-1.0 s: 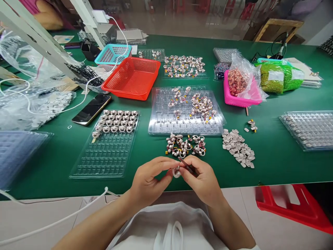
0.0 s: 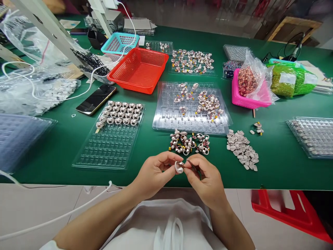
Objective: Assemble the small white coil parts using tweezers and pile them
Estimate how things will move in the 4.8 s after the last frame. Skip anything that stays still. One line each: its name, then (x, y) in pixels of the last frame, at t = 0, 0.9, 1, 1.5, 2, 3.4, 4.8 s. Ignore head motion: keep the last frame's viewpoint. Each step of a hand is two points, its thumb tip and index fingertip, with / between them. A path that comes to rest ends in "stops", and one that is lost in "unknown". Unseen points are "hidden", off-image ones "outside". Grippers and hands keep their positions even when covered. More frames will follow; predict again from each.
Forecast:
white ring-shaped coil part: (179, 167) (179, 170) (179, 171) (178, 174) (183, 168) (180, 163) (178, 168)
metal tweezers: (196, 169) (195, 178) (195, 179) (195, 174) (196, 169) (188, 161) (181, 180)
left hand: (182, 165)/(182, 163) (189, 168)/(185, 166) (189, 170)/(185, 167) (182, 177)/(182, 170) (185, 169)/(188, 165) (178, 165)/(182, 165) (177, 161)/(182, 164)
right hand: (186, 168)/(185, 170) (186, 173)/(179, 170) (186, 173)/(178, 171) (186, 176)/(179, 178) (187, 169)/(186, 171) (182, 165)/(181, 168) (187, 175)/(177, 174)

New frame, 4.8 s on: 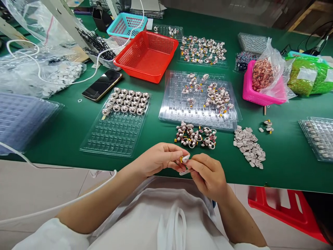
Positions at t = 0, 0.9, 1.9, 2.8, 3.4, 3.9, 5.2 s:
white ring-shaped coil part: (185, 160) (188, 169) (192, 161) (185, 156) (185, 156) (185, 159) (185, 156)
metal tweezers: (187, 172) (204, 182) (202, 166) (220, 171) (217, 174) (218, 169) (206, 162)
left hand: (185, 153)/(189, 156) (193, 171)/(193, 167) (193, 164)/(195, 156) (188, 157)/(189, 151) (188, 157)/(190, 152) (187, 157)/(191, 154) (190, 154)/(189, 150)
right hand: (194, 168)/(184, 166) (199, 175)/(193, 171) (191, 162)/(193, 161) (218, 172)/(214, 165) (213, 174)/(208, 169) (215, 170)/(210, 166) (189, 163)/(188, 159)

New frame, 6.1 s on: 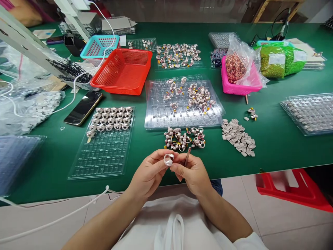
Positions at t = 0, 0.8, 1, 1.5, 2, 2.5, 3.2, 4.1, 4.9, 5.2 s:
white ring-shaped coil part: (169, 160) (170, 162) (170, 162) (172, 162) (173, 165) (175, 163) (176, 168) (181, 164) (168, 163) (168, 162)
metal tweezers: (187, 158) (191, 160) (190, 164) (191, 159) (190, 156) (191, 158) (188, 160) (195, 159) (210, 165) (204, 169)
left hand: (172, 159)/(172, 154) (172, 158)/(172, 154) (173, 159)/(173, 155) (173, 161)/(173, 156) (175, 164)/(174, 159) (173, 164)/(176, 158) (171, 167)/(178, 166) (179, 167)/(183, 163) (171, 162)/(170, 161) (172, 160)/(170, 158)
right hand: (170, 165)/(171, 163) (176, 163)/(179, 167) (175, 165)/(177, 168) (177, 162)/(177, 164) (175, 163)/(178, 165) (177, 162)/(181, 166) (176, 167)/(180, 166) (182, 165)/(183, 162) (221, 162)/(201, 161) (200, 173)/(196, 165)

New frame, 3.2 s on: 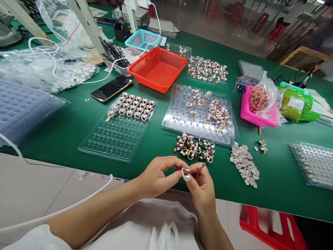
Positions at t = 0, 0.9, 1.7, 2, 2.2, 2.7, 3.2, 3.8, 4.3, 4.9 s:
white ring-shaped coil part: (186, 174) (192, 173) (182, 167) (183, 167) (184, 167) (184, 168) (185, 172) (186, 176) (190, 171) (198, 170)
metal tweezers: (199, 171) (207, 172) (224, 184) (217, 186) (216, 185) (214, 177) (213, 176) (203, 187) (211, 192) (245, 176)
left hand: (183, 172)/(189, 173) (191, 175)/(194, 172) (186, 167)/(184, 166) (187, 166)/(184, 163) (187, 165)/(185, 164) (189, 165)/(186, 163) (189, 171)/(188, 168) (188, 176)/(188, 173) (193, 170)/(191, 171) (200, 171)/(200, 173)
right hand: (187, 174)/(190, 174) (191, 173)/(194, 172) (235, 184)/(216, 177) (210, 187)/(211, 179) (208, 185)/(208, 178) (211, 177)/(208, 174) (213, 174)/(207, 173) (205, 197)/(192, 198) (220, 214)/(213, 203) (241, 170)/(239, 169)

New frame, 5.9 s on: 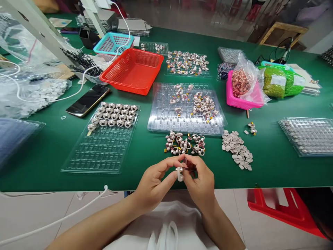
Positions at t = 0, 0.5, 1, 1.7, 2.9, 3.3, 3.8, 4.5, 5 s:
white ring-shaped coil part: (180, 174) (170, 166) (172, 169) (176, 171) (179, 173) (179, 172) (181, 175) (170, 177) (179, 180)
metal tweezers: (189, 169) (189, 172) (195, 173) (197, 174) (197, 167) (196, 167) (196, 167) (189, 179) (191, 178)
small flat white cover piece: (205, 160) (179, 165) (179, 171) (178, 168) (180, 169) (181, 169) (183, 171) (175, 172) hidden
left hand: (179, 171)/(184, 168) (176, 164)/(178, 162) (178, 165)/(179, 167) (177, 170)/(181, 167) (176, 173)/(184, 165) (174, 172)/(187, 163) (177, 175)/(187, 164) (175, 174)/(177, 169) (180, 177)/(174, 167)
right hand: (185, 166)/(183, 158) (184, 168)/(180, 164) (182, 172)/(180, 169) (180, 173)/(181, 167) (180, 172)/(180, 167) (181, 172)/(179, 169) (183, 172)/(180, 170) (177, 177)/(176, 173) (178, 180)/(172, 174)

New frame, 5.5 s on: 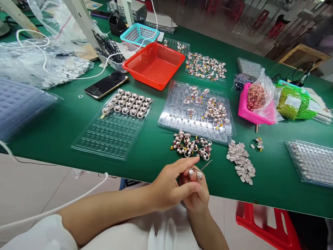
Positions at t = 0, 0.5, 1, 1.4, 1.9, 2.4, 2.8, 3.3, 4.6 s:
white ring-shaped coil part: (195, 174) (192, 169) (171, 168) (104, 110) (111, 114) stops
metal tweezers: (204, 167) (202, 166) (183, 174) (186, 174) (186, 179) (210, 163) (202, 160) (207, 162) (199, 176)
white ring-shaped coil part: hidden hidden hidden hidden hidden (200, 153) (194, 153) (198, 159) (186, 167)
left hand: (200, 186)/(201, 160) (195, 179)/(198, 158) (172, 172)/(177, 169) (108, 113)/(112, 112) (105, 114)/(113, 117) (158, 147)/(165, 144) (183, 160)/(189, 159) (189, 164)/(194, 155) (185, 169)/(185, 168)
right hand: (194, 175)/(185, 176) (193, 171)/(185, 174) (173, 172)/(169, 164) (178, 173)/(175, 165) (179, 176)/(173, 171) (206, 159)/(203, 154) (199, 155)/(194, 153) (200, 163)/(197, 161) (191, 169)/(188, 168)

